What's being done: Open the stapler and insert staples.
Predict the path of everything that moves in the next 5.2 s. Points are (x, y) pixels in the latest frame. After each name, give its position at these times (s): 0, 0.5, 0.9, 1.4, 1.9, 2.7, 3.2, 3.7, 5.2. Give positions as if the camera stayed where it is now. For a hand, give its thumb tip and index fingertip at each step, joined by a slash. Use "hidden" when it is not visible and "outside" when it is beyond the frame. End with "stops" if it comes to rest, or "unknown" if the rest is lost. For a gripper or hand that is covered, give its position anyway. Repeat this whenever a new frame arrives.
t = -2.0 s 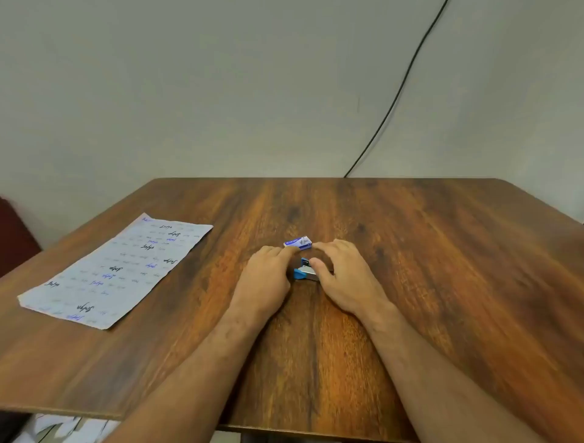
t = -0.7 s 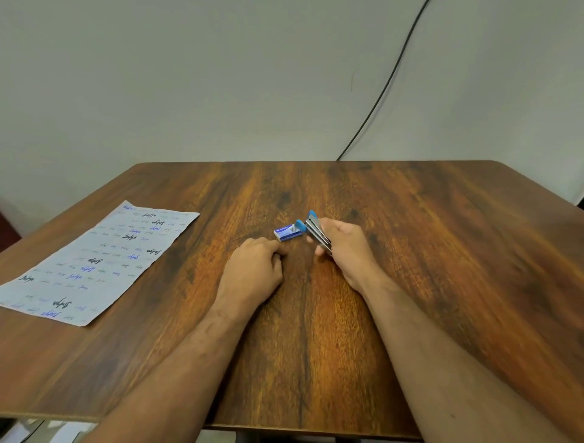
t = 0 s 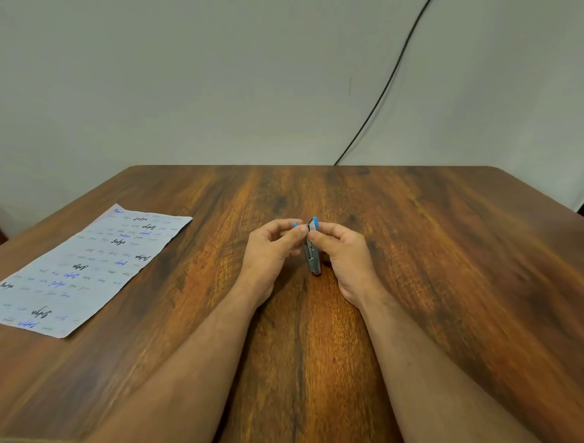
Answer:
blue and silver stapler: (312, 248) (314, 252) (325, 254) (318, 236) (313, 244) (304, 249) (300, 251) (311, 254) (302, 249)
left hand: (304, 228)/(304, 225) (300, 240)/(306, 234) (287, 252)/(306, 236) (313, 228)/(314, 208) (314, 227)/(316, 222) (310, 232)/(314, 220) (306, 230)/(310, 224) (283, 240)/(296, 231) (293, 252)/(300, 241)
right hand: (310, 233)/(306, 226) (312, 236)/(305, 230) (325, 228)/(317, 224) (316, 238)/(312, 225) (314, 237)/(309, 225) (310, 241)/(306, 230) (306, 239)/(303, 227) (329, 233)/(340, 211) (299, 248)/(288, 241)

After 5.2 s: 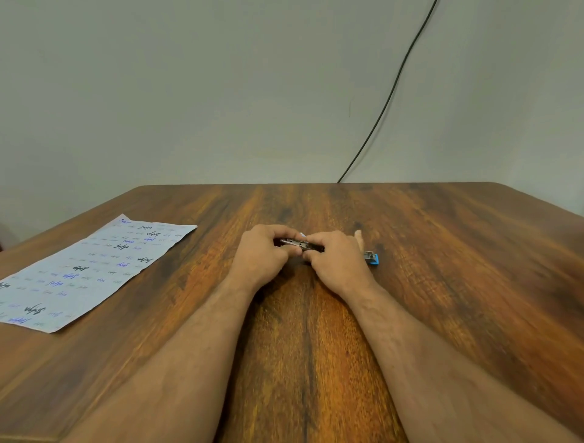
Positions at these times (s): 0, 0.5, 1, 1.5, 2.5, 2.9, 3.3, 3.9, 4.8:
left hand: (299, 250)/(306, 237) (292, 238)/(298, 230) (291, 247)/(298, 232) (298, 252)/(292, 235) (292, 259)/(288, 242) (288, 256)/(285, 239) (286, 257)/(284, 239) (294, 250)/(301, 229) (295, 247)/(302, 236)
right hand: (306, 247)/(294, 240) (305, 248)/(304, 237) (305, 242)/(299, 235) (299, 230)/(306, 245) (317, 242)/(308, 246) (327, 247)/(314, 240) (317, 253)/(303, 243) (315, 239)/(308, 236) (309, 235)/(305, 232)

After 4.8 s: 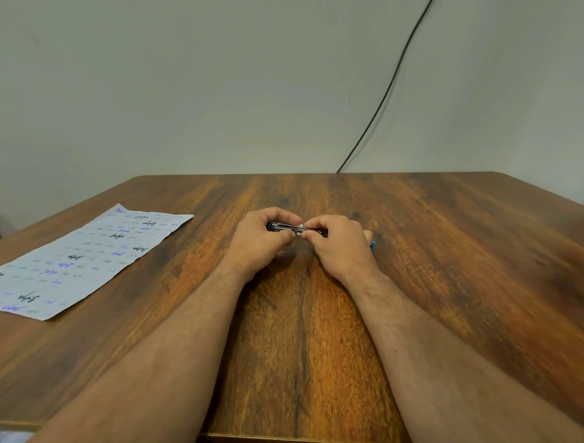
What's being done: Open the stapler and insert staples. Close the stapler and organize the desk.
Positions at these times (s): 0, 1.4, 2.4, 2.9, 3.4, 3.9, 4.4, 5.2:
blue and silver stapler: (308, 230) (298, 236) (305, 249) (301, 245) stops
small blue and white staple box: (297, 227) (297, 227) (297, 227) (292, 230) (275, 214) (295, 226) (296, 224) (306, 223)
left hand: (291, 236)/(299, 224) (295, 236)/(299, 232) (297, 237)/(301, 239) (293, 228)/(298, 224) (266, 208)/(270, 198) (288, 215)/(295, 217) (272, 231)/(296, 216) (291, 233)/(298, 207)
right hand: (306, 223)/(302, 221) (294, 227)/(291, 222) (320, 215)/(316, 214) (316, 218)/(311, 216) (313, 217)/(309, 215) (312, 215)/(310, 211) (315, 215)/(311, 212) (322, 213)/(320, 209)

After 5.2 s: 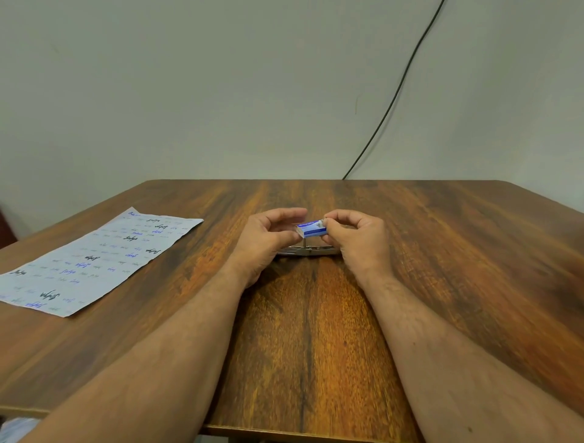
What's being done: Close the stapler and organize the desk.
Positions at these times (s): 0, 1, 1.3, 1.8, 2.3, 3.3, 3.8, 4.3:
small blue and white staple box: (312, 228) (314, 229) (310, 229) (302, 228) (298, 229) (300, 237) stops
left hand: (298, 238)/(305, 214) (319, 230)/(311, 217) (309, 231)/(309, 221) (297, 228)/(302, 221) (307, 238)/(309, 223) (309, 246)/(312, 235) (310, 245)/(313, 233) (304, 244)/(310, 232)
right hand: (328, 220)/(326, 215) (329, 223)/(326, 219) (329, 221)/(326, 220) (331, 223)/(328, 220) (328, 220)/(327, 218) (314, 233)/(312, 232) (326, 230)/(321, 224) (334, 236)/(315, 237)

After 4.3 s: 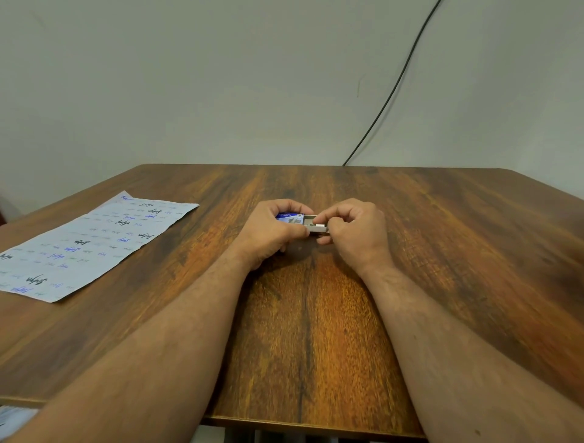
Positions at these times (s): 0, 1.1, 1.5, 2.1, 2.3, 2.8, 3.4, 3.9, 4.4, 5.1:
small blue and white staple box: (297, 221) (293, 214) (296, 217) (291, 212) (292, 214) (291, 218) (273, 202) (286, 209) (301, 217) (301, 217)
small strip of staples: (319, 225) (322, 208) (317, 208) (313, 201) (314, 204) hidden hidden hidden hidden (313, 212)
left hand: (304, 230)/(310, 217) (302, 221)/(302, 209) (307, 225)/(308, 209) (303, 215)/(303, 204) (303, 217)/(303, 205) (308, 229)/(308, 208) (276, 206)/(283, 189) (288, 212)/(277, 191) (281, 213)/(293, 211) (291, 235)/(303, 232)
right hand: (335, 221)/(315, 222) (328, 202)/(324, 203) (322, 203)/(318, 202) (324, 195)/(321, 196) (321, 200)/(318, 200) (312, 207)/(307, 211) (324, 208)/(319, 211) (328, 215)/(321, 217) (328, 213)/(322, 214) (321, 216)/(314, 205)

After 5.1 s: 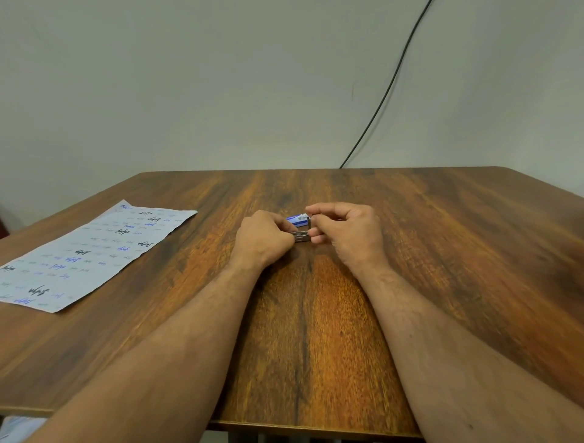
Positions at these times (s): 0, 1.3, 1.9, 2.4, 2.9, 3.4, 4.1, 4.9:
blue and silver stapler: (304, 237) (308, 245) (307, 244) (303, 244) (300, 246) (306, 246) stops
small strip of staples: (308, 216) (310, 226) (307, 228) (310, 230) hidden hidden hidden hidden
left hand: (287, 239)/(299, 235) (305, 244)/(316, 235) (304, 243)/(310, 233) (299, 243)/(302, 219) (301, 246)/(301, 223) (302, 247)/(301, 224) stops
right hand: (317, 219)/(309, 208) (313, 221)/(304, 220) (313, 226)/(303, 221) (312, 229)/(302, 217) (306, 230)/(294, 223) (312, 231)/(303, 233) (313, 236)/(301, 236) (317, 237)/(303, 236)

